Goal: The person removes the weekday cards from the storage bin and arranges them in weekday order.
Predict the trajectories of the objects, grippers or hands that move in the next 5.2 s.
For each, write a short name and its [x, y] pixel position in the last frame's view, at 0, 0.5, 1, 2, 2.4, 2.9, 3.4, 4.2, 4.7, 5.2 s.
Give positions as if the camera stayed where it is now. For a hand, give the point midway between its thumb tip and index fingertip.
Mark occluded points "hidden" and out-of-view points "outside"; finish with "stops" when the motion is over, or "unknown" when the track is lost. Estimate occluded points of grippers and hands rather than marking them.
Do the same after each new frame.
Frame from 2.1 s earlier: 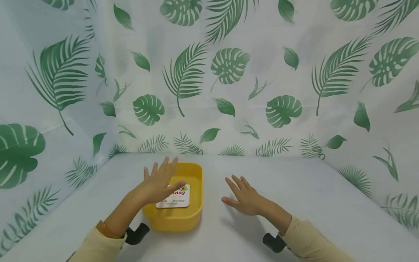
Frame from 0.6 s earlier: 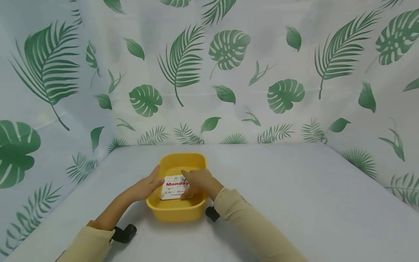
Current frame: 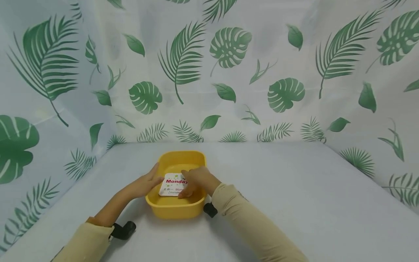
Monday card: [175, 184] [177, 184] [176, 181] [176, 176] [175, 175] [176, 166] [207, 151] [223, 165] [222, 171] [222, 172]
right hand: [188, 183] [188, 183] [187, 179] [190, 166] [189, 166] [195, 153] [227, 142] [239, 153] [236, 164] [235, 167]

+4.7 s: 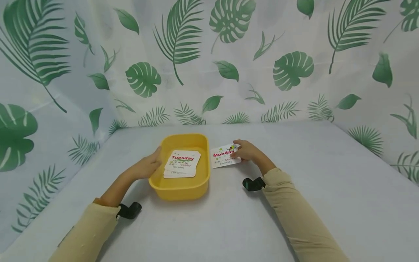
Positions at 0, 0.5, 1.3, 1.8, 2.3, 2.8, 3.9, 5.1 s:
Tuesday card: [183, 162] [183, 162] [183, 162] [183, 162] [183, 162] [183, 162] [179, 162] [179, 145]
right hand: [239, 148] [238, 151] [236, 154] [236, 155] [236, 154] [208, 142] [191, 159] [194, 137]

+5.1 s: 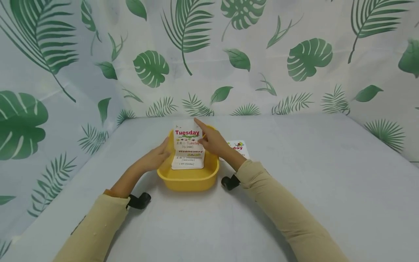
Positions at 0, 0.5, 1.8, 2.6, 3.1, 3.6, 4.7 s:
Tuesday card: [188, 138] [199, 127] [262, 142] [266, 148] stops
right hand: [204, 130] [219, 121] [280, 132] [282, 141] [281, 143] stops

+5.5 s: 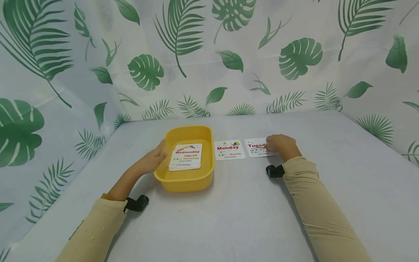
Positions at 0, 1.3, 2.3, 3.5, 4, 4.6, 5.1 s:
Wednesday card: [187, 154] [187, 154] [185, 154] [190, 138] [194, 133] [238, 126] [267, 129]
right hand: [274, 144] [228, 133] [198, 149] [200, 129] [210, 124] [252, 116] [281, 117]

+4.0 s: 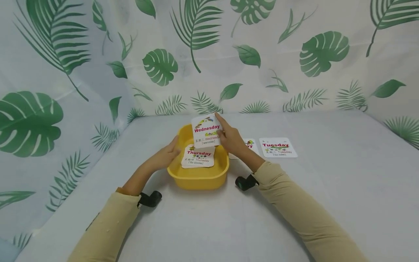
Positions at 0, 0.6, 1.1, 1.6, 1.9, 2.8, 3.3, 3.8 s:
Wednesday card: [208, 131] [254, 125] [285, 129] [306, 136] [312, 138] [313, 143] [314, 142] hidden
right hand: [225, 122] [270, 115] [301, 116] [322, 124] [328, 127] [331, 136] [332, 137] unknown

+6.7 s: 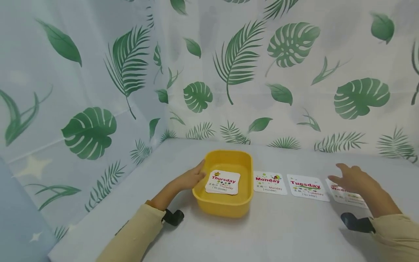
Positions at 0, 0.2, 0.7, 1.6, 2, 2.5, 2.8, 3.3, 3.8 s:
Thursday card: [223, 182] [223, 182] [222, 182] [221, 175] [227, 168] [252, 165] [278, 189] [279, 210] [279, 213]
right hand: [340, 174] [292, 164] [237, 174] [233, 168] [241, 155] [272, 157] [295, 178] [294, 203] [295, 210]

